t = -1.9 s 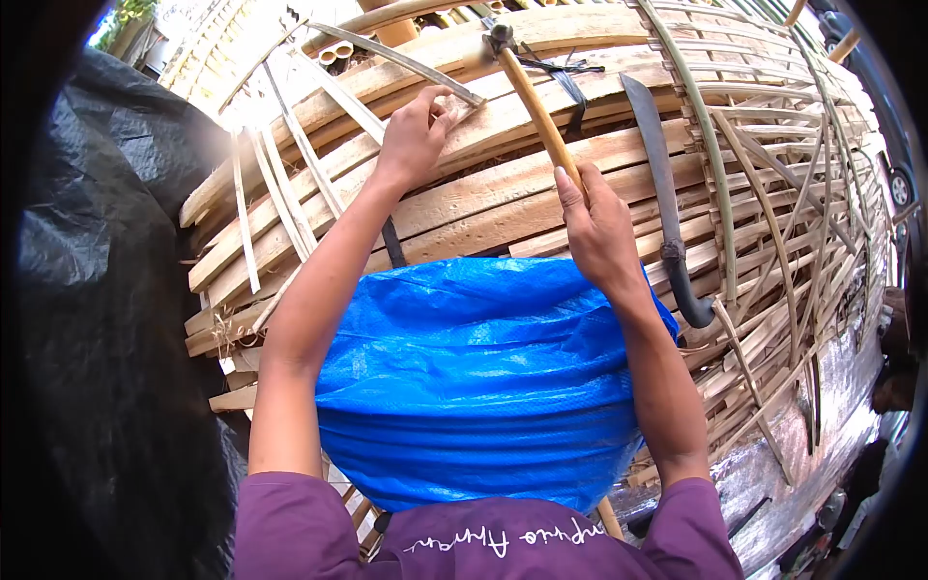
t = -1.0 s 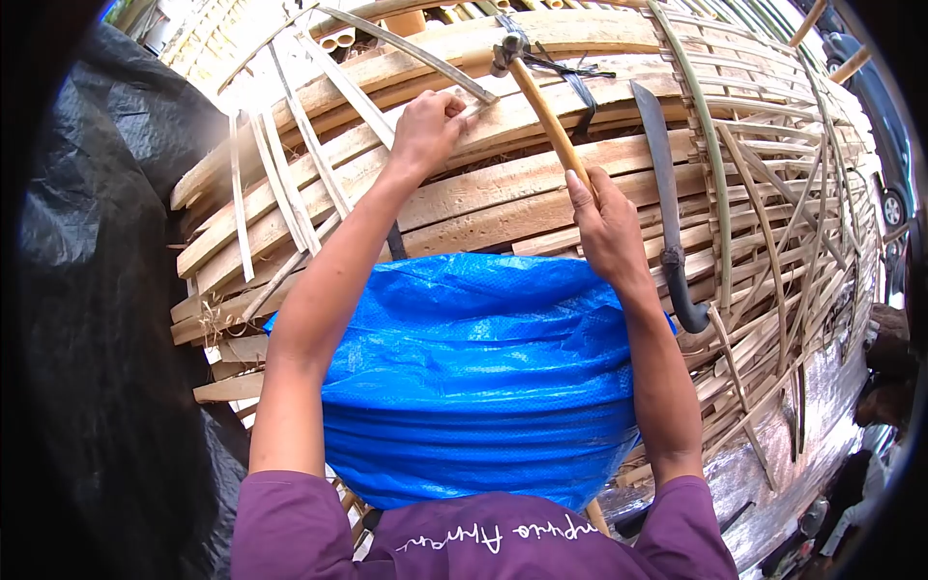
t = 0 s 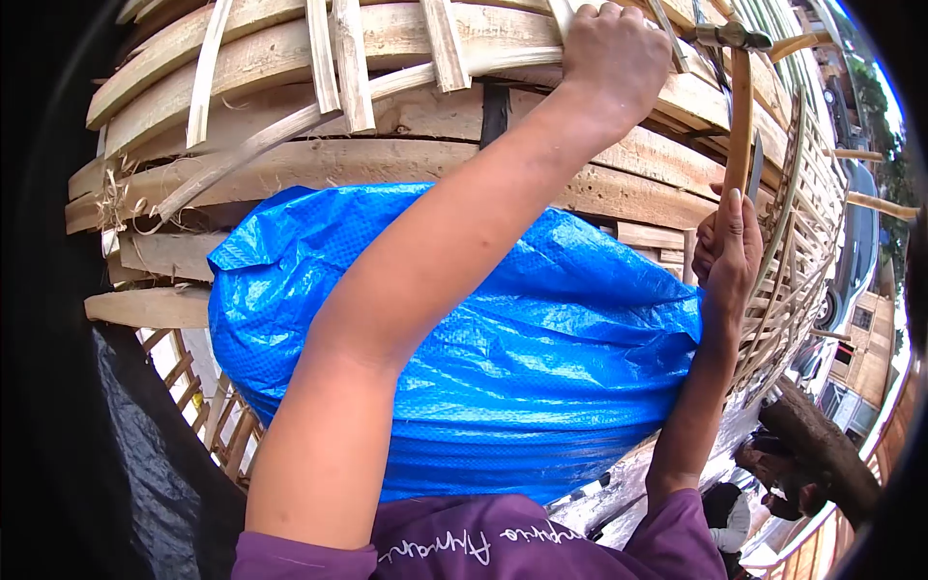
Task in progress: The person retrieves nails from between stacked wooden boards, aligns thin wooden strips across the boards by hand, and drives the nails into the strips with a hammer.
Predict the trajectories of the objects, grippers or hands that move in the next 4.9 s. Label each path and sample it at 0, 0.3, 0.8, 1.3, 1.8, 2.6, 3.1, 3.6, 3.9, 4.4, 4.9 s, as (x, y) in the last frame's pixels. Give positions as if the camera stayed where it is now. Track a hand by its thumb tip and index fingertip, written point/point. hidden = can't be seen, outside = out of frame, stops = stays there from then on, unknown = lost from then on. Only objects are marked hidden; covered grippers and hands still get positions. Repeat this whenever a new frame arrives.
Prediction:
wooden-handled claw hammer: (741, 119) (725, 102) (765, 90) (715, 37) (764, 28) (728, 47) (729, 52) (717, 46) (706, 22) (759, 145) (747, 161)
long thin bamboo strip: (394, 83) (408, 81) (417, 72) (424, 73) (430, 69) (415, 79) (405, 82) (467, 72) (475, 70) (484, 63) (492, 63)
left hand: (651, 43)/(644, 39) (653, 41)/(648, 43) (649, 43)/(644, 46) (647, 44)/(644, 43) (645, 39)/(642, 44) (646, 45)/(643, 47) (651, 48)/(642, 47) (652, 56)/(643, 46) (660, 67)/(673, 38) stops
right hand: (738, 195)/(712, 186) (729, 181)/(707, 177) (708, 147)/(724, 153) (676, 70)/(693, 77) (720, 57)/(736, 65) (690, 73)/(704, 78) (691, 72)/(704, 78) (684, 72)/(699, 82) (683, 73)/(700, 79) (739, 216)/(734, 222) (727, 244)/(723, 247)

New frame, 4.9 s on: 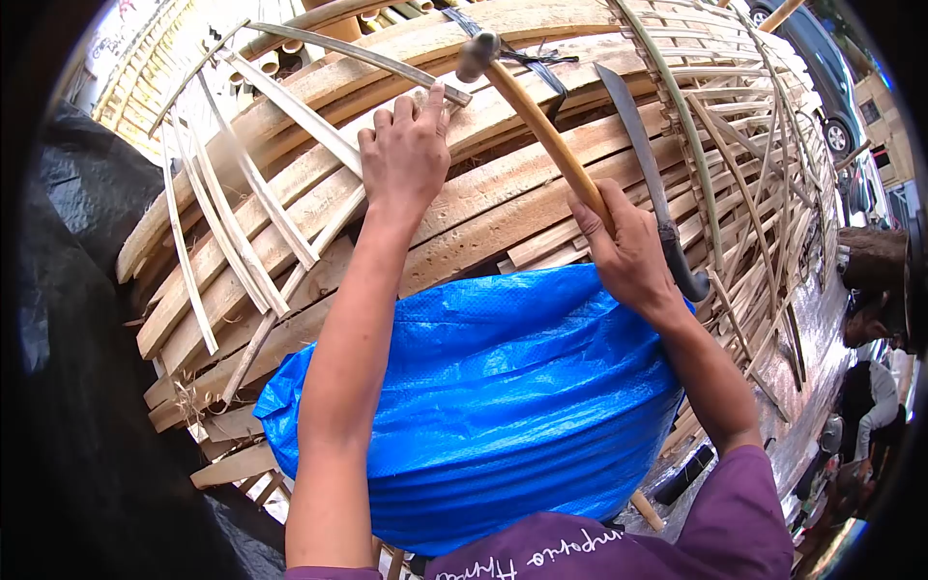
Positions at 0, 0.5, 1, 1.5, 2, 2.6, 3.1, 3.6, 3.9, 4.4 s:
wooden-handled claw hammer: (538, 125) (534, 148) (552, 120) (556, 93) (530, 119) (525, 129) (551, 106) (545, 110) (538, 137) (583, 115)
long thin bamboo strip: (339, 220) (340, 218) (339, 220) (341, 218) (342, 216) (342, 217) (346, 213) (338, 224) (330, 237) (336, 218)
left hand: (441, 122)/(434, 90) (442, 120)/(434, 95) (443, 120)/(433, 94) (443, 119)/(434, 92) (446, 114)/(437, 87) (445, 116)/(435, 87) (444, 117)/(435, 89) (445, 116)/(432, 89) (444, 124)/(420, 82) (437, 102)/(430, 74)
right hand: (574, 206)/(585, 207) (565, 210)/(577, 210) (580, 201)/(592, 206) (579, 167)/(592, 174) (566, 184)/(579, 185) (559, 186)/(573, 190) (577, 181)/(588, 184) (577, 182)/(585, 182) (575, 200)/(585, 202) (607, 188)/(607, 189)

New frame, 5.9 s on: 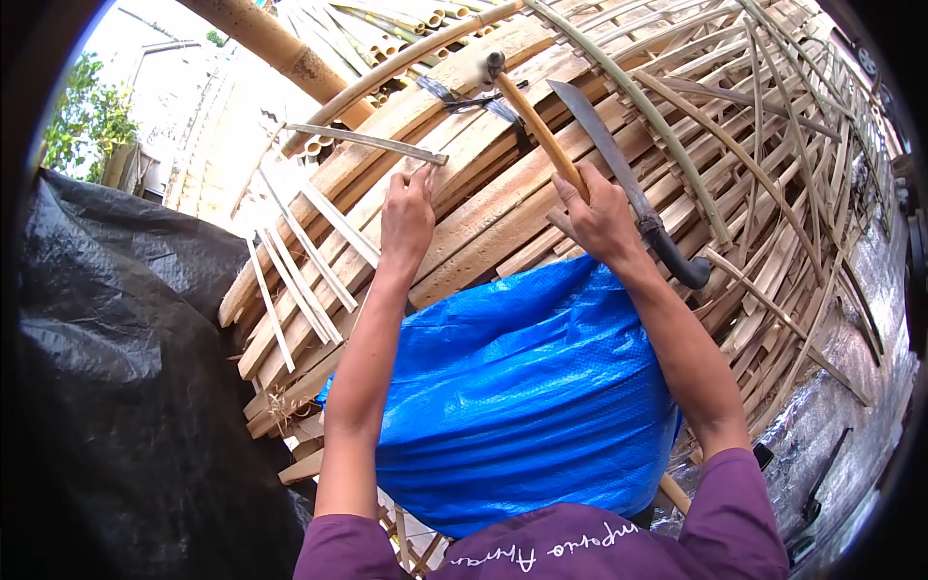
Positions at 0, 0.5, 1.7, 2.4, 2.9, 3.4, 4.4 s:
wooden-handled claw hammer: (536, 128) (513, 144) (473, 165) (481, 142) (498, 142) (485, 159) (508, 178)
long thin bamboo strip: (396, 290) hidden (354, 278) (354, 276) (360, 275) (364, 279) (367, 283)
right hand: (557, 179)/(564, 186) (545, 192)/(556, 197) (518, 212)/(532, 212) (518, 201)/(535, 205) (534, 199)/(547, 199) (529, 209)/(543, 207) (550, 219)/(561, 222)

